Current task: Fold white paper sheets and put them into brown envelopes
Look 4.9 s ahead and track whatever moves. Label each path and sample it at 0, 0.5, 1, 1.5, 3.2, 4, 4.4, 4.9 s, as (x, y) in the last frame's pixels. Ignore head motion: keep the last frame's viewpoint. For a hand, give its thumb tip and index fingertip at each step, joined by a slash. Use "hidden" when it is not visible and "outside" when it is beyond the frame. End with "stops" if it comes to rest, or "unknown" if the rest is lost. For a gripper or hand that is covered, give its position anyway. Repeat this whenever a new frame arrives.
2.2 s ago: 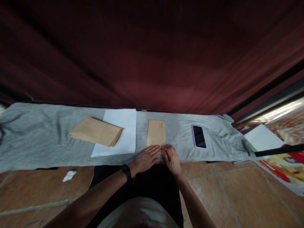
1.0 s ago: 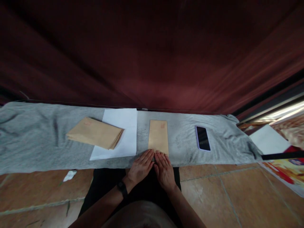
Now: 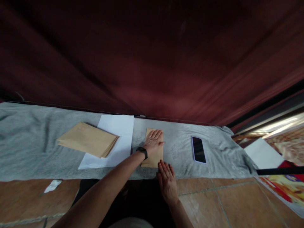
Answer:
left hand: (163, 143)/(164, 134) (158, 156)/(160, 148) (152, 182)/(156, 167) (143, 174)/(145, 165) (146, 161)/(144, 163) (159, 140)/(162, 132) (159, 144)/(163, 138) (159, 162)/(163, 152)
right hand: (160, 175)/(158, 163) (161, 175)/(158, 165) (155, 177)/(154, 166) (161, 177)/(159, 166) (157, 173)/(155, 165) (154, 174)/(153, 163) stops

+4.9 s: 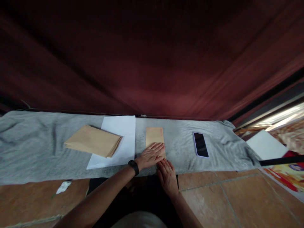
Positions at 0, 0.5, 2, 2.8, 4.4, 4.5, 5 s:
brown envelope: (155, 144) (155, 144) (155, 143) (155, 144) (148, 141) (148, 143) (153, 144)
left hand: (163, 158)/(166, 148) (158, 180)/(160, 162) (154, 179)/(158, 164) (155, 176)/(159, 164) (152, 155)/(152, 157) (153, 156)/(152, 157) (157, 165)/(158, 167)
right hand: (160, 171)/(157, 162) (165, 173)/(162, 163) (149, 151)/(146, 143) (157, 158)/(154, 148) (161, 156)/(158, 154) (160, 157)/(158, 154) (164, 159)/(163, 154)

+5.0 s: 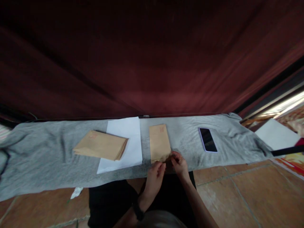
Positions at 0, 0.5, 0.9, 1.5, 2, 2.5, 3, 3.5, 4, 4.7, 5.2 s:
brown envelope: (160, 143) (160, 141) (160, 143) (161, 142) (173, 136) (162, 143) (160, 142) (161, 145) (160, 141) stops
left hand: (165, 164)/(167, 166) (162, 171)/(165, 158) (160, 172)/(158, 158) (157, 158)/(155, 150) (165, 153)/(162, 149) (160, 157)/(156, 159) (162, 147)/(163, 140) (165, 137)/(166, 130) (171, 156)/(171, 146) (163, 181)/(163, 163) (161, 177)/(162, 163)
right hand: (172, 157)/(171, 153) (166, 164)/(165, 154) (168, 169)/(168, 157) (168, 166)/(168, 154) (173, 153)/(168, 156) (168, 159)/(164, 164) (167, 168)/(164, 157) (167, 168)/(164, 157) (167, 168)/(165, 158) (175, 167)/(171, 158) (171, 157)/(171, 158)

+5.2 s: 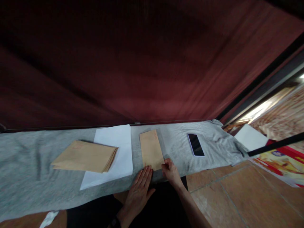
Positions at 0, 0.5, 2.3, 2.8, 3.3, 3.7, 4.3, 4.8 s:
brown envelope: (152, 150) (167, 144) (180, 143) stops
creased white paper sheet: (111, 155) (111, 155) (111, 155) (111, 155) (111, 155) (112, 155) (139, 148) (155, 154)
left hand: (153, 186)/(154, 171) (148, 184)/(149, 171) (80, 167)/(71, 169) (83, 163)/(62, 168) (80, 165)/(64, 163) (118, 168)/(116, 157) (124, 175)/(118, 160) (134, 155)/(137, 152)
right hand: (162, 165)/(162, 165) (177, 155)/(176, 156) (144, 163)/(143, 160) (121, 182)/(116, 172) (127, 155)/(127, 159) (130, 158)/(130, 160) (156, 155)/(159, 156) (170, 163)/(170, 163)

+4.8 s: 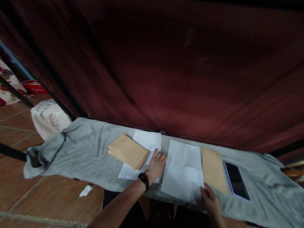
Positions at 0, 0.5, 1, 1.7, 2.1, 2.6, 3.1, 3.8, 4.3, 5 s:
creased white paper sheet: (184, 170) (182, 169) (181, 167) (175, 162) (175, 161) (175, 162) (175, 162) (176, 163) (175, 163) (177, 162)
left hand: (163, 162)/(165, 160) (158, 161)/(164, 159) (150, 153)/(151, 147) (169, 170)/(167, 161) (168, 170)/(168, 161) (167, 172)/(166, 163) (167, 175)/(168, 165) (172, 159)/(174, 151) (172, 146)/(171, 138) (175, 177)/(178, 167)
right hand: (201, 187)/(200, 188) (200, 187)/(199, 187) (198, 183)/(196, 183) (204, 175)/(203, 167) (231, 181)/(245, 178) (228, 176)/(233, 173) (234, 182)/(235, 179) (176, 156)/(174, 150) (179, 145)/(181, 140) (182, 173)/(182, 163)

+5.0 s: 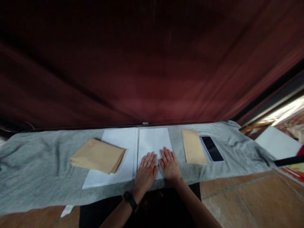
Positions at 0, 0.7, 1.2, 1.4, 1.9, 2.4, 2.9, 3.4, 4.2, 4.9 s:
creased white paper sheet: (155, 151) (156, 152) (157, 156) (159, 161) (160, 160) (158, 159) (157, 153) (157, 148) stops
left hand: (155, 167)/(157, 156) (148, 180)/(155, 169) (148, 186)/(158, 177) (141, 192)/(154, 180) (134, 189)/(151, 178) (141, 181)/(147, 178) (142, 160)/(140, 165) (142, 149)/(140, 151) (143, 146)/(141, 146) (159, 148)/(158, 140)
right hand: (161, 160)/(160, 151) (166, 178)/(165, 165) (176, 181)/(165, 172) (179, 185)/(170, 180) (182, 186)/(171, 177) (179, 174)/(174, 172) (174, 155)/(173, 158) (171, 147)/(173, 148) (168, 143)/(169, 138) (161, 149)/(159, 141)

